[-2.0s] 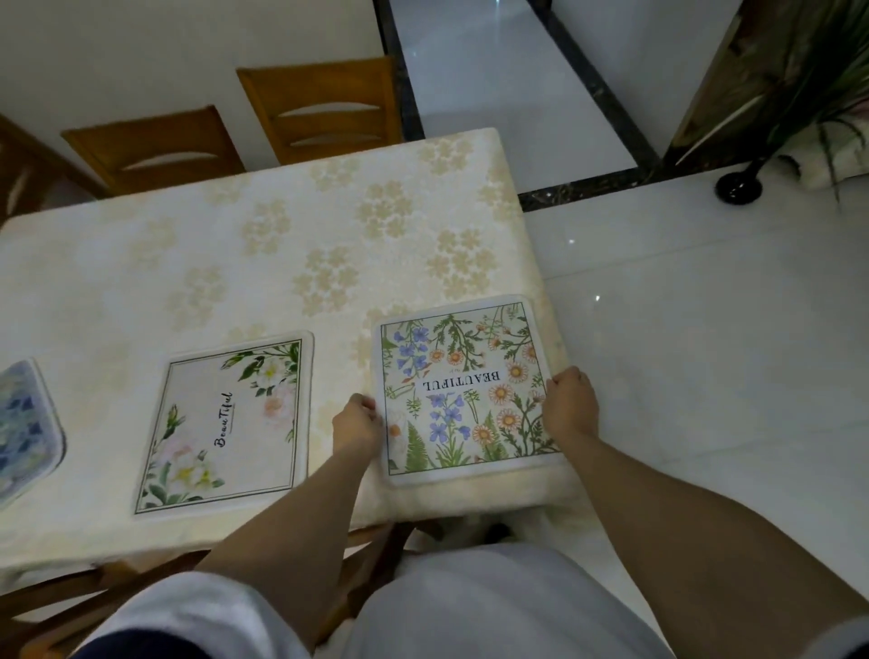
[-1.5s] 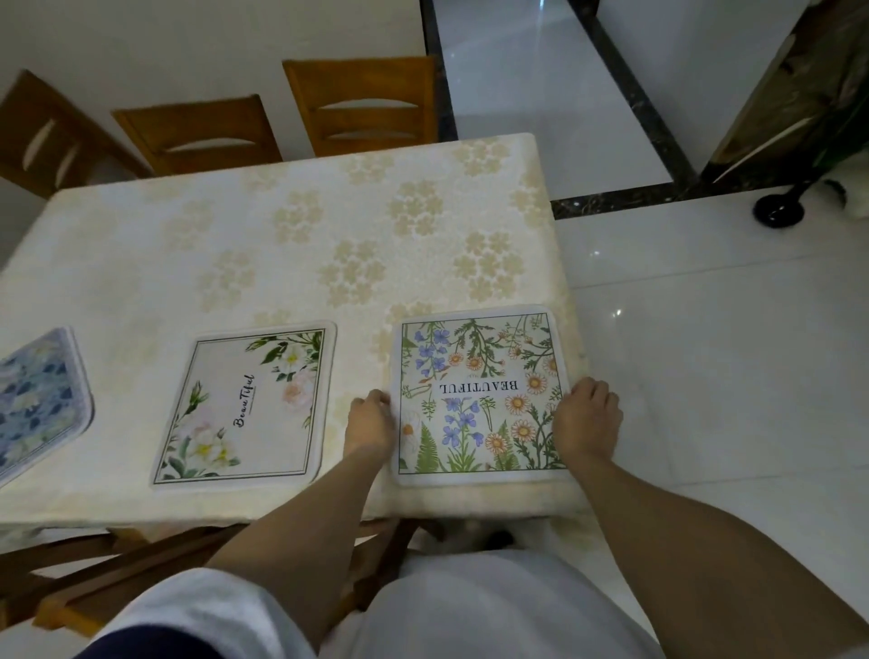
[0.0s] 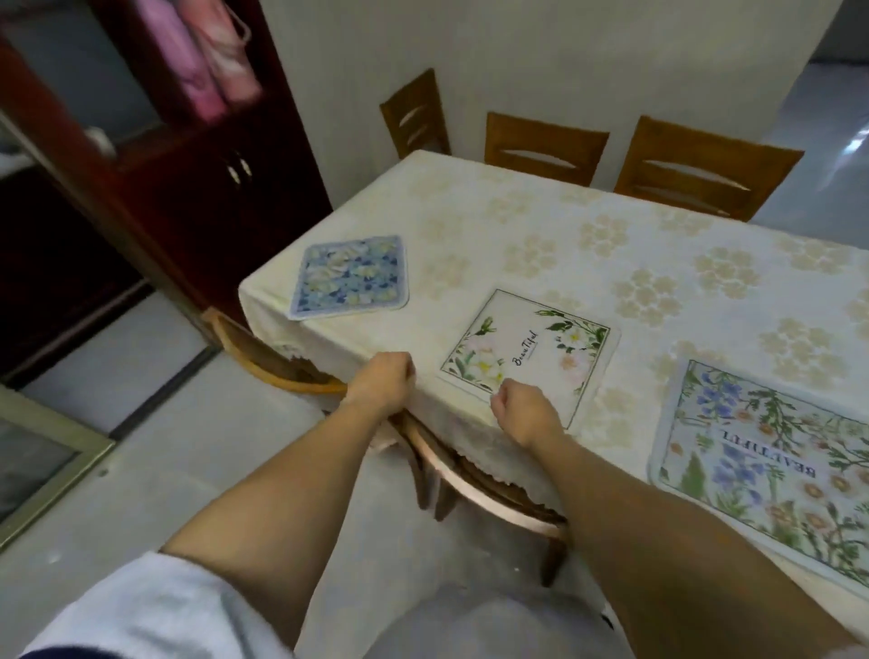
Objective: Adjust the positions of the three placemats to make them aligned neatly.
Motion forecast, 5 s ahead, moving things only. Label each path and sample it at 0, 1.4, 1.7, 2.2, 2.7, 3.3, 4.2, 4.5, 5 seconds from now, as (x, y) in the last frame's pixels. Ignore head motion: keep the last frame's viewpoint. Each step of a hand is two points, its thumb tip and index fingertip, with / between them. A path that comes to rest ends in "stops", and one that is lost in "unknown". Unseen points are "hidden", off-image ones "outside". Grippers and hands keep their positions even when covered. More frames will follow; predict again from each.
blue floral placemat: (350, 276) (350, 276) (350, 276) (350, 276) (360, 280) (360, 282) (371, 286) stops
left hand: (412, 371)/(411, 377) (254, 280)/(240, 282) (263, 279)/(248, 279) (292, 280)/(287, 282) (310, 311)/(305, 294) (302, 305)/(296, 286) (301, 291)/(312, 270) (304, 290)/(315, 266) (307, 291)/(316, 274)
right hand: (496, 394)/(502, 408) (319, 299)/(326, 310) (294, 293)/(299, 305) (346, 299)/(351, 311) (377, 314)/(396, 309) (367, 297)/(399, 285) (395, 317)/(396, 327) (388, 322)/(389, 332) (386, 325)/(399, 324)

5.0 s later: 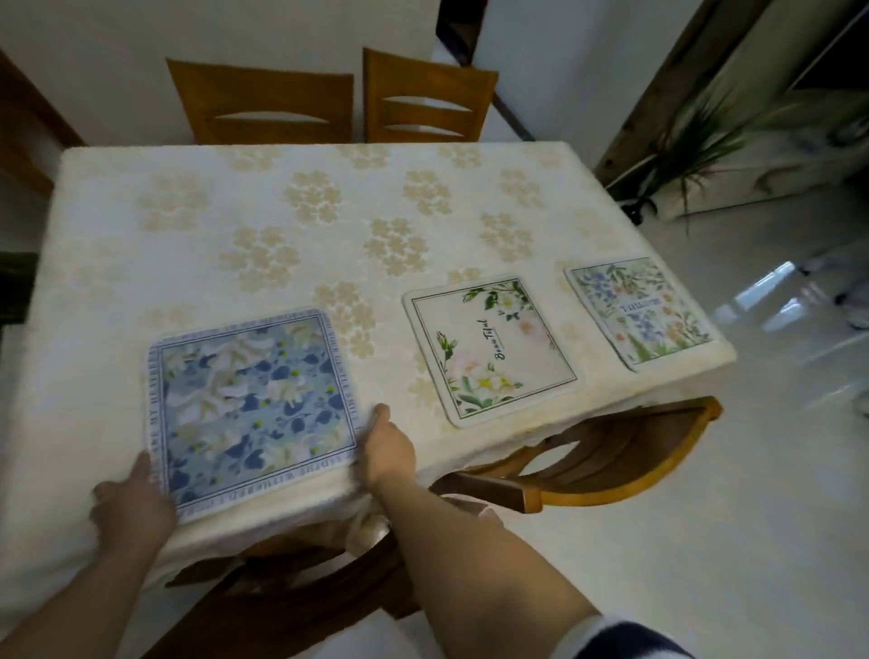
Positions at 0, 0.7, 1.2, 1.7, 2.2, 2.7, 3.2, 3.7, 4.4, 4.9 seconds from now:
blue floral placemat: (254, 409) (256, 404) (257, 400) (260, 406) (260, 405) (255, 393) stops
white placemat with flower corners: (490, 347) (490, 347) (490, 347) (490, 347) (490, 347) (490, 347) (490, 347) (498, 344) (474, 338) (468, 337)
left hand: (163, 499)/(142, 462) (205, 525)/(145, 462) (208, 519)/(154, 453) (203, 527)/(151, 469) (197, 527)/(151, 492) (187, 507)/(149, 481) (197, 502)/(147, 466) (437, 425)/(398, 382) (461, 415)/(426, 381) (455, 418)/(414, 386)
right hand: (369, 435)/(375, 420) (343, 459)/(362, 431) (343, 458)/(364, 429) (342, 470)/(367, 437) (344, 469)/(368, 439) (340, 455)/(361, 424) (332, 444)/(360, 420) (475, 415)/(485, 364) (534, 385)/(542, 354) (529, 383)/(536, 351)

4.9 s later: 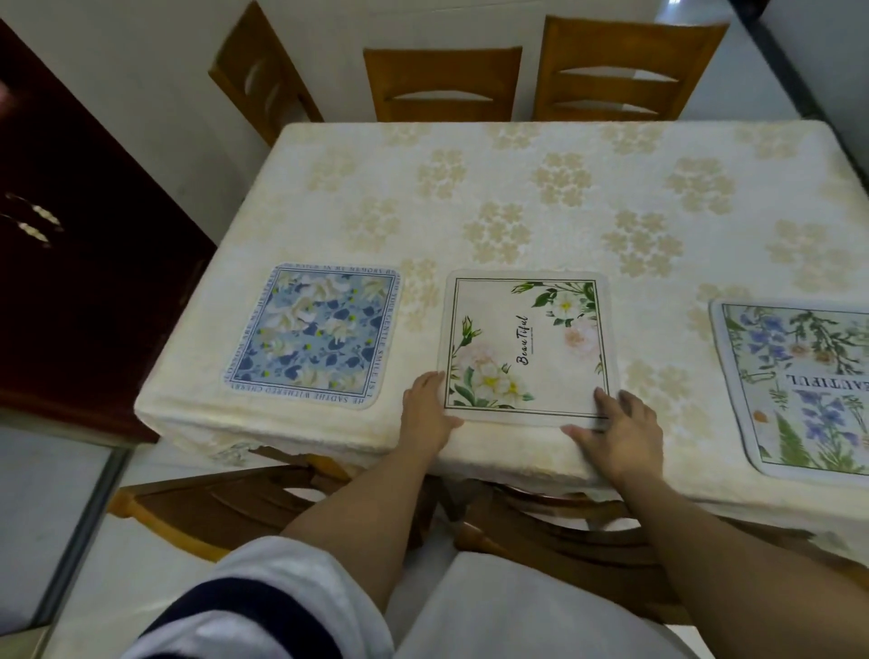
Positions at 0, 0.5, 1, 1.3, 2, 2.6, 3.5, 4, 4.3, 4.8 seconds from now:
wildflower and fern placemat: (815, 389) (815, 389) (815, 389) (815, 389) (848, 393) (825, 382) (802, 368) (806, 367) (812, 367) (820, 369)
left hand: (463, 422)/(438, 374) (458, 423)/(434, 376) (453, 418)/(442, 380) (518, 419)/(509, 388) (742, 465)/(714, 398) (760, 473)/(735, 400) (734, 454)/(705, 387) stops
right hand: (566, 420)/(602, 389) (566, 426)/(597, 394) (567, 428)/(595, 397) (610, 453)/(622, 441) (805, 471)/(837, 412) outside (847, 460)/outside (849, 456)/outside (855, 457)/outside (861, 460)/outside

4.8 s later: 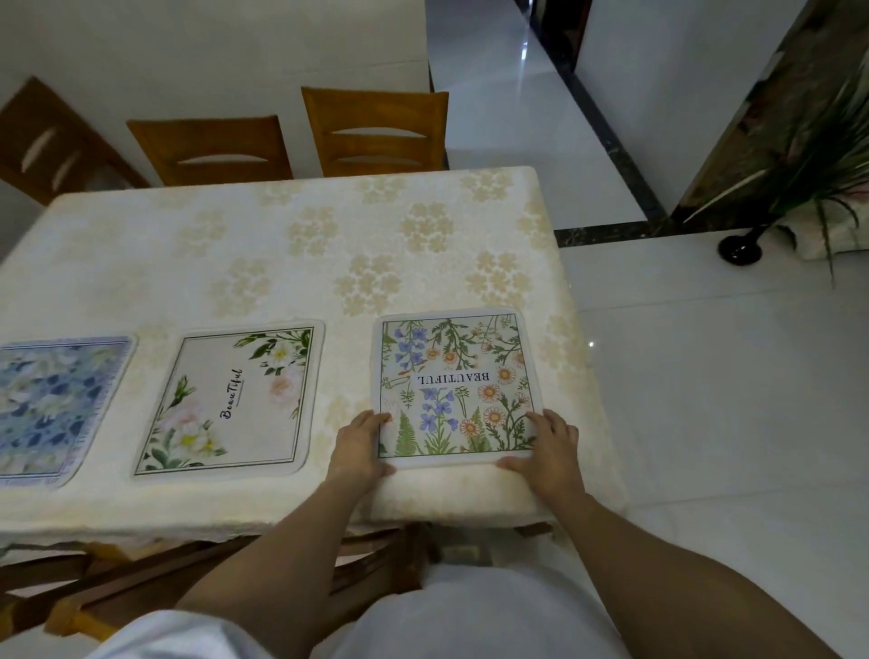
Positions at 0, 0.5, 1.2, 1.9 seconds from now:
wildflower and fern placemat: (455, 386) (458, 388) (458, 388) (435, 410)
left hand: (396, 472)/(384, 415) (395, 475)/(387, 420) (404, 461)/(387, 418) (268, 531)/(279, 513)
right hand: (496, 460)/(531, 414) (505, 463)/(532, 419) (511, 447)/(533, 415) (434, 504)/(450, 482)

